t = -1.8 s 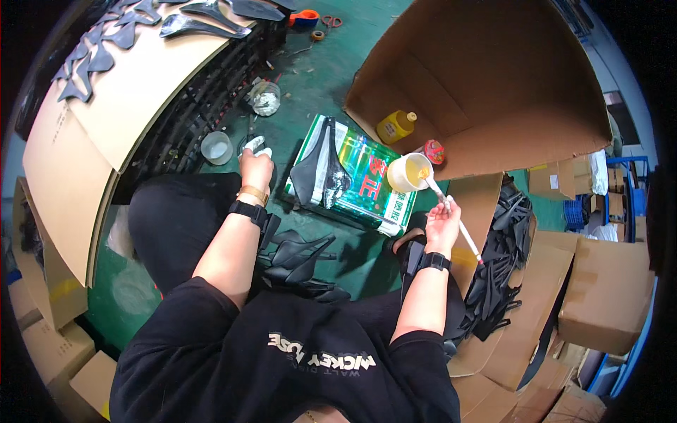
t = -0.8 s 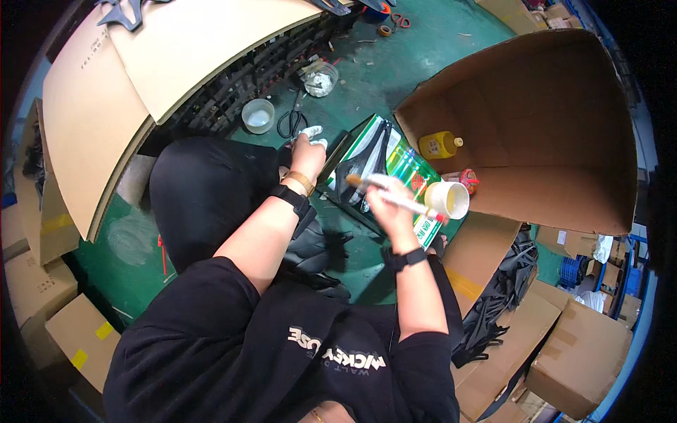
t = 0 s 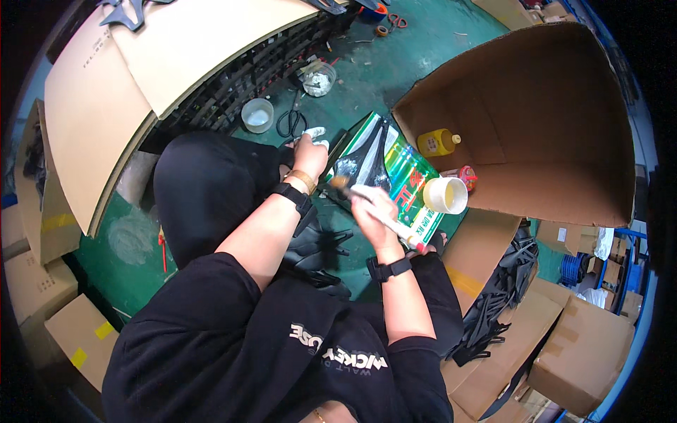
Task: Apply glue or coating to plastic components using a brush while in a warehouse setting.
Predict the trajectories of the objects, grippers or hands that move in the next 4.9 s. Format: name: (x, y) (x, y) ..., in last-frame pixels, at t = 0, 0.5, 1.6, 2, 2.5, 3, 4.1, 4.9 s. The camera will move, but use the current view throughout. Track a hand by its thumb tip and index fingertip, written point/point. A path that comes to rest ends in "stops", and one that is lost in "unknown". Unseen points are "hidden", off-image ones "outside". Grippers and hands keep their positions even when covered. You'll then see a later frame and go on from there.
long white-handled brush with red end: (381, 215) (384, 226) (415, 203) (437, 229) (485, 253) (508, 274) (507, 264) (502, 254)
black forked plastic shell: (365, 164) (365, 164) (365, 164) (365, 164) (365, 164) (366, 163) (314, 28) (253, 1)
left hand: (322, 143)/(321, 132) (321, 143)/(321, 132) (326, 148)/(327, 137) (329, 146)/(329, 137) (334, 161)/(329, 146) (337, 168)/(323, 152) (267, 57)/(268, 51) (219, 11)/(215, 27)
right hand: (356, 198)/(356, 190) (360, 217)/(359, 209) (395, 184)/(399, 176) (409, 224)/(405, 218) (478, 232)/(483, 224) (509, 250)/(515, 241) (508, 243)/(512, 233) (502, 234)/(505, 224)

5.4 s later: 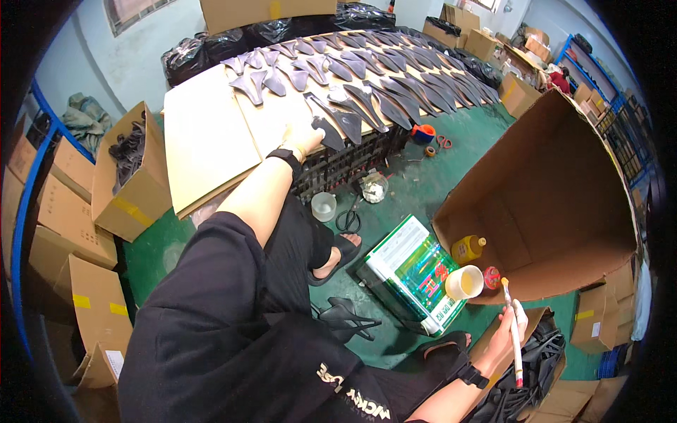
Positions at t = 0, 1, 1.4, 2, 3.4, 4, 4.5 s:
long white-handled brush with red end: (514, 330) (524, 339) (518, 345) (470, 328) (504, 307) (508, 315) (509, 312)
black forked plastic shell: (347, 319) (338, 330) (382, 324) (466, 243) (439, 247) (435, 254) (441, 255)
left hand: (321, 133)/(311, 128) (317, 324)/(313, 319) (370, 314)/(367, 306) (436, 186)/(454, 212) (447, 264)/(446, 250) (443, 268)/(442, 260) (445, 266)/(446, 263)
right hand: (513, 310)/(516, 303) (522, 321)/(526, 314) (520, 314)/(520, 306) (461, 300)/(472, 291) (499, 283)/(490, 286) (501, 295)/(498, 293) (496, 291)/(500, 283)

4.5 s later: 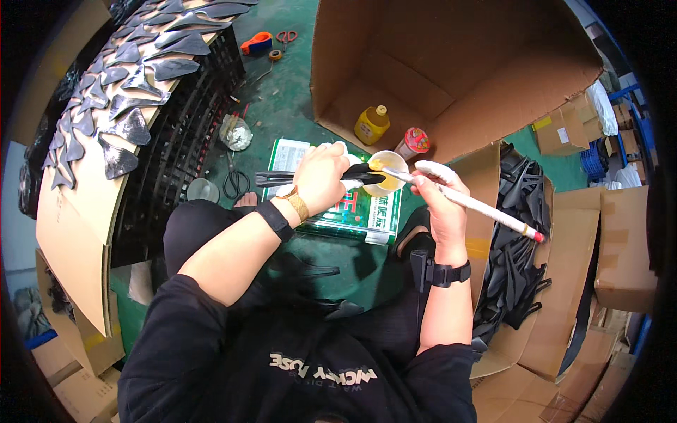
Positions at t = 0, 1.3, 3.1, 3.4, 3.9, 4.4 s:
long white-handled brush with red end: (457, 197) (475, 204) (462, 198) (434, 217) (425, 235) (421, 243)
black forked plastic shell: (323, 177) (344, 154) (344, 187) (340, 175) (330, 172) (331, 171)
left hand: (343, 178)/(342, 174) (348, 162)/(348, 144) (344, 156)/(359, 162) (338, 139)/(352, 150) (332, 135)/(345, 143) (332, 137)/(344, 147)
right hand: (424, 179)/(425, 164) (446, 175)/(448, 163) (442, 186)/(440, 167) (389, 216)/(386, 202) (369, 229)/(366, 215) (362, 231)/(359, 216)

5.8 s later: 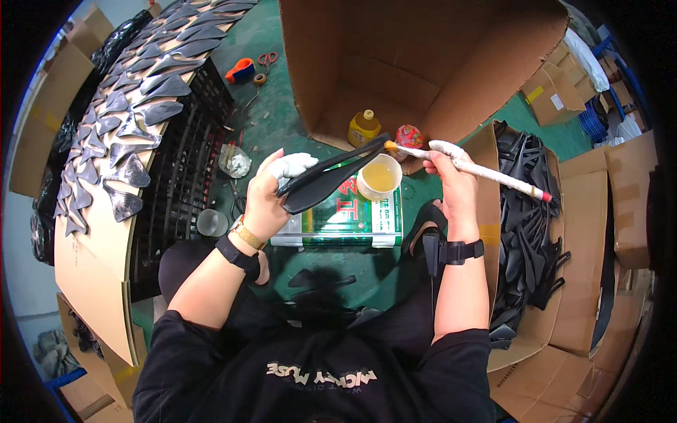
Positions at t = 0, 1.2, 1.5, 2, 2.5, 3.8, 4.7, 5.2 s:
long white-handled brush with red end: (469, 167) (410, 213) (450, 205) (454, 200) (478, 190) (430, 178) (433, 174) (467, 180)
black forked plastic shell: (330, 174) (344, 149) (345, 148) (343, 156) (345, 162) (387, 148) (335, 163) (348, 164)
left hand: (307, 190)/(304, 176) (327, 180)/(322, 157) (323, 172)/(320, 154) (313, 179)/(321, 157) (311, 177)/(322, 159) (346, 179)/(304, 128) (317, 180)/(318, 168) (328, 180)/(329, 169)
right hand: (433, 154)/(432, 145) (373, 207)/(374, 185) (410, 182)/(410, 168) (418, 177)/(420, 162) (446, 163)/(450, 149) (399, 156)/(400, 160) (398, 173)/(398, 166) (432, 158)/(432, 149)

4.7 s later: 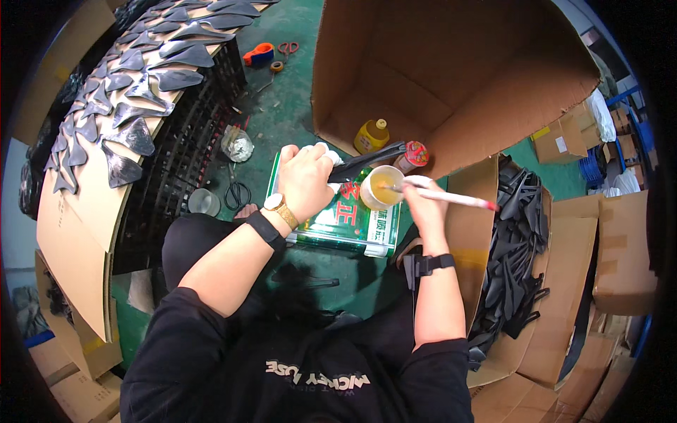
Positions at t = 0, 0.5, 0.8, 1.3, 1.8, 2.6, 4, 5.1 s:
long white-handled brush with red end: (439, 196) (473, 208) (470, 205) (463, 207) (459, 215) (483, 202) (451, 230) (456, 230)
black forked plastic shell: (349, 167) (363, 171) (365, 169) (370, 168) (365, 169) (332, 170) (361, 189) (349, 182)
left hand: (327, 180)/(332, 168) (340, 183)/(344, 172) (344, 181)/(346, 172) (343, 180)/(350, 170) (345, 184)/(346, 172) (310, 188)/(300, 169) (331, 199)/(336, 185) (301, 198)/(325, 186)
right hand: (406, 188)/(407, 182) (444, 181)/(446, 173) (444, 182)/(445, 172) (435, 191)/(433, 179) (426, 199)/(426, 187) (468, 179)/(467, 171) (421, 205)/(422, 194) (426, 208)/(431, 194)

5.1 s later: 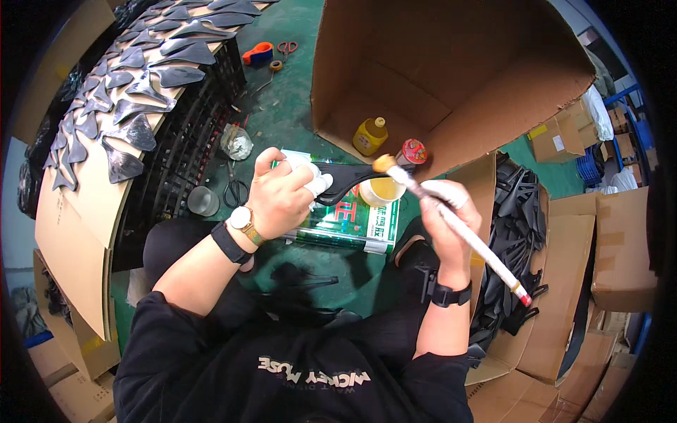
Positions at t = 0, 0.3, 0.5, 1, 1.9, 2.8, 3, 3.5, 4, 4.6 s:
long white-handled brush with red end: (455, 223) (460, 225) (480, 223) (499, 220) (498, 209) (458, 203) (461, 213) (376, 213) (321, 203) (330, 146)
black forked plastic shell: (349, 178) (355, 179) (351, 176) (353, 164) (353, 158) (355, 155) (336, 159) (317, 193) (298, 198) (297, 203)
left hand: (302, 194)/(326, 181) (302, 194)/(329, 184) (301, 191)/(324, 181) (296, 180)/(313, 164) (304, 175)/(307, 160) (317, 177)/(313, 160) (309, 181)/(315, 173) (290, 221)/(305, 210) (286, 221)/(267, 216) (282, 220)/(259, 206)
right hand: (424, 202)/(430, 189) (437, 194)/(439, 181) (453, 194)/(457, 182) (478, 191)/(481, 180) (488, 190)/(484, 177) (432, 186)/(430, 172) (436, 181)/(442, 168) (336, 222)/(335, 202) (327, 195)/(328, 193) (307, 152)/(305, 150)

